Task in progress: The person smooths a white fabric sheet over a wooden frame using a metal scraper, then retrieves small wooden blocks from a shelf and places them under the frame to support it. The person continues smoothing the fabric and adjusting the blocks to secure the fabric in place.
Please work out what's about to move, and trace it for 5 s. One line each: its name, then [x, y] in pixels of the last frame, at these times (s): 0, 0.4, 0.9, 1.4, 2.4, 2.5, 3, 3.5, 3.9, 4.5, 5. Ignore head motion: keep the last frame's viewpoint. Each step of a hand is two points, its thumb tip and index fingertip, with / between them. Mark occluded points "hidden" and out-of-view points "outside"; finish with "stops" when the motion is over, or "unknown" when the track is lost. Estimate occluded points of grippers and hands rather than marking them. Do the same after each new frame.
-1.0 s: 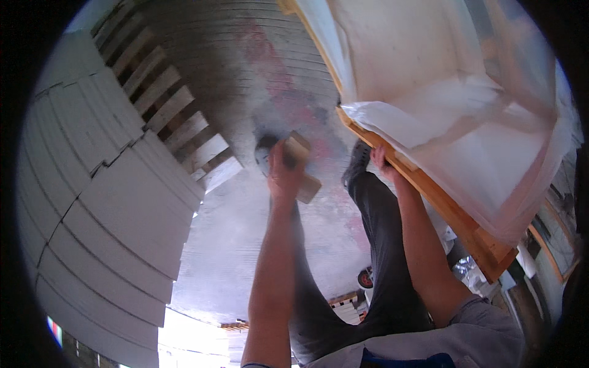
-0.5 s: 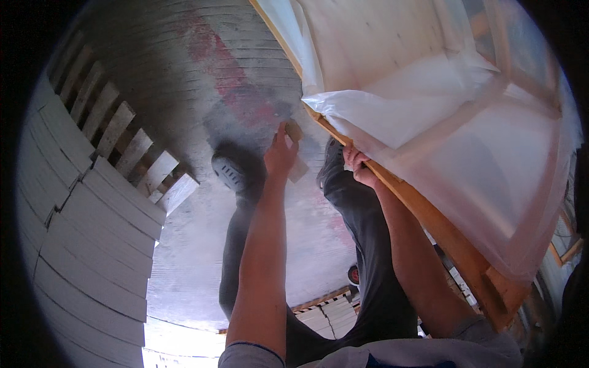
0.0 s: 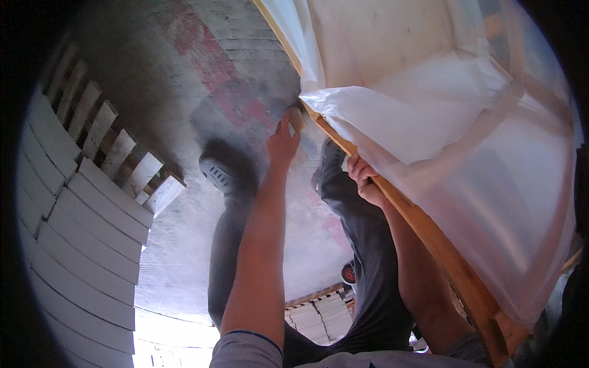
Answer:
small wooden block: [296, 118] [291, 110] [297, 117] [298, 116] [301, 112] [302, 112] [313, 108] hidden hidden hidden hidden
small wooden block: hidden hidden hidden hidden [300, 121] [301, 121] [302, 118] [292, 131] [283, 143] [159, 312] hidden
small wooden block: [296, 155] [295, 139] hidden hidden [299, 133] [299, 132] [297, 128] [294, 127] [281, 157] [199, 332] outside
wooden crate frame lined with white sheet: [437, 120] [426, 115] [429, 118] [431, 122] [432, 108] [432, 107] [436, 104] [435, 106] outside stops
left hand: [298, 133]/[286, 111] [294, 122]/[281, 103] [300, 121]/[286, 105] [316, 134]/[307, 122] [293, 99]/[301, 112] [293, 99]/[301, 113] [302, 98]/[306, 108] [304, 98]/[303, 109] [274, 137]/[273, 136] [140, 275]/[184, 231] outside/[42, 251]
right hand: [375, 150]/[362, 148] [382, 152]/[370, 146] [381, 161]/[372, 160] [393, 163]/[380, 161] [396, 156]/[382, 154] [395, 156]/[381, 153] [394, 155]/[384, 151] [400, 155]/[386, 153] [377, 169]/[365, 170] [208, 323]/[142, 280] unknown

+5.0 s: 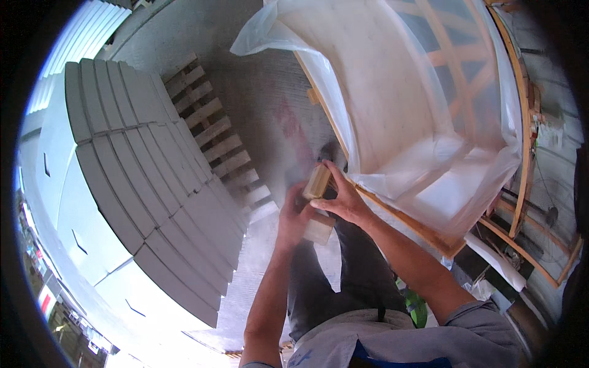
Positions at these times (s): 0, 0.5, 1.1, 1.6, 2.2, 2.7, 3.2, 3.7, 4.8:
small wooden block: [318, 181] [339, 165] [299, 117] [308, 104] [314, 103] [314, 103] hidden hidden hidden
small wooden block: [318, 229] [325, 208] [312, 147] [307, 124] [312, 129] [317, 135] [284, 37] outside [262, 35]
left hand: [315, 206]/[305, 185] [337, 188]/[326, 150] [304, 128]/[291, 111] [311, 114]/[301, 99] [316, 111]/[306, 98] [305, 128]/[305, 134] [260, 36]/[275, 37] outside [265, 41]/[256, 32]
right hand: [314, 204]/[324, 162] [346, 186]/[333, 148] [325, 145]/[327, 145] [318, 129]/[320, 123] [320, 130]/[320, 126] [317, 133]/[327, 124] [292, 43]/[296, 30] [235, 2]/outside [287, 66]/[291, 67]

